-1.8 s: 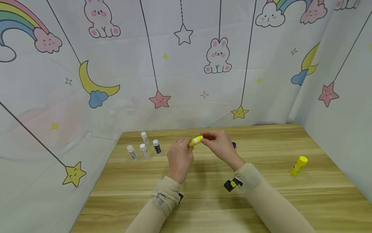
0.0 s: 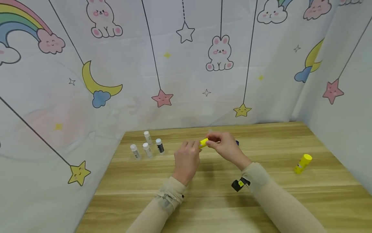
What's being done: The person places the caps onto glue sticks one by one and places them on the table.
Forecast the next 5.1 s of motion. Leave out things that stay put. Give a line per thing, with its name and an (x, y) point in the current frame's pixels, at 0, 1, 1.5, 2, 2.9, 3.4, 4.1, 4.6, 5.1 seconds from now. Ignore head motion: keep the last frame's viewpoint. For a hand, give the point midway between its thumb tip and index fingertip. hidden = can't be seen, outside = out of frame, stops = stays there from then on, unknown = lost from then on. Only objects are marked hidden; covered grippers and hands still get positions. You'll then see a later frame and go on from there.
yellow glue stick: (201, 145) (218, 159) (229, 162) (237, 162) (254, 162) (260, 163) (269, 162) (275, 162) (281, 162)
yellow cap: (205, 142) (226, 152) (237, 154) (245, 155) (261, 156) (267, 156) (276, 155) (281, 155) (287, 155)
dark blue glue stick: (160, 146) hidden hidden hidden hidden hidden (162, 140) (164, 138) (164, 137)
left hand: (196, 146) (166, 134) (162, 135) (161, 138) (158, 143) (156, 144) (158, 141) (161, 137) (162, 137)
right hand: (202, 140) (220, 150) (231, 152) (239, 152) (255, 153) (260, 153) (268, 153) (274, 153) (278, 153)

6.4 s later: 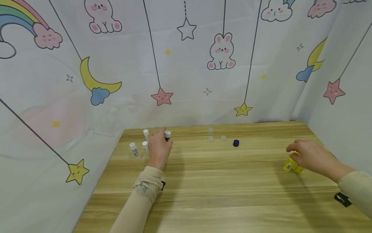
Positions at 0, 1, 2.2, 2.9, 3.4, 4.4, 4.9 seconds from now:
dark blue glue stick: (167, 137) (172, 138) (178, 142) (178, 142) (178, 142) (182, 144) (184, 143)
left hand: (165, 132) (170, 135) (177, 139) (178, 141) (179, 141) (182, 143) (184, 143)
right hand: (283, 154) (253, 143) (232, 141) (229, 141) (229, 142) (229, 140) (226, 138)

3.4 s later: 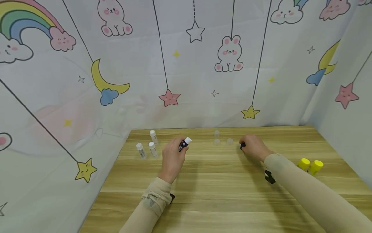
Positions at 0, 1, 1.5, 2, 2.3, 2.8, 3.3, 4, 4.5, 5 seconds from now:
dark blue glue stick: (184, 144) (188, 145) (190, 145) (193, 146) (194, 146) (196, 147) (198, 147) (200, 147) (202, 147) (204, 147)
dark blue cap: (242, 145) (242, 143) (240, 140) (236, 139) (234, 139) (232, 140) (230, 138) (228, 137) (226, 137) (223, 138)
left hand: (185, 142) (188, 144) (191, 145) (193, 145) (194, 146) (197, 146) (198, 146) (200, 147) (202, 147) (204, 147)
right hand: (236, 145) (235, 143) (233, 140) (229, 139) (228, 139) (225, 140) (224, 138) (223, 136) (222, 136) (219, 137)

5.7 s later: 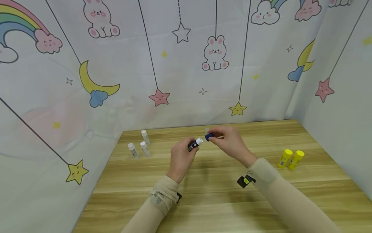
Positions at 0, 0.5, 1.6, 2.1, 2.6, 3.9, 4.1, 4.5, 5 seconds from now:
dark blue glue stick: (195, 144) (195, 144) (197, 145) (197, 147) hidden (198, 149) (199, 149) (201, 148) (203, 147)
dark blue cap: (209, 137) (207, 139) (205, 140) (205, 142) (204, 143) (203, 146) (204, 145) (205, 145) (207, 144)
right hand: (205, 135) (202, 137) (201, 139) (201, 140) (201, 141) (198, 145) (199, 145) (200, 146) (202, 144)

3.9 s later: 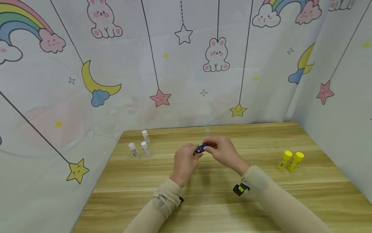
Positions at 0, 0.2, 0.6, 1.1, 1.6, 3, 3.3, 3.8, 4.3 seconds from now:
dark blue glue stick: (199, 150) (200, 149) (201, 148) (204, 147) (216, 148) (260, 156) (267, 157) (273, 159) (272, 159)
dark blue cap: (204, 146) (204, 145) (206, 145) (208, 144) (224, 143) (265, 149) (271, 150) (277, 151) (276, 151)
left hand: (198, 150) (198, 149) (198, 149) (201, 148) (179, 136) (146, 137) (145, 138) (145, 141) (144, 141)
right hand: (199, 145) (199, 145) (201, 146) (203, 144) (218, 142) (256, 149) (262, 151) (267, 152) (267, 152)

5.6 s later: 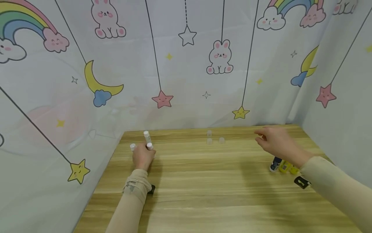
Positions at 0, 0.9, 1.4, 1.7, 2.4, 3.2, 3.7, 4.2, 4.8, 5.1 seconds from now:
white glue stick: (149, 147) (161, 145) (166, 144) (167, 144) (171, 143) (172, 144) (173, 144) (176, 144) stops
left hand: (150, 148) (159, 145) (165, 143) (167, 144) (170, 144) (172, 144) (173, 144) (175, 144) stops
right hand: (250, 136) (228, 136) (220, 139) stops

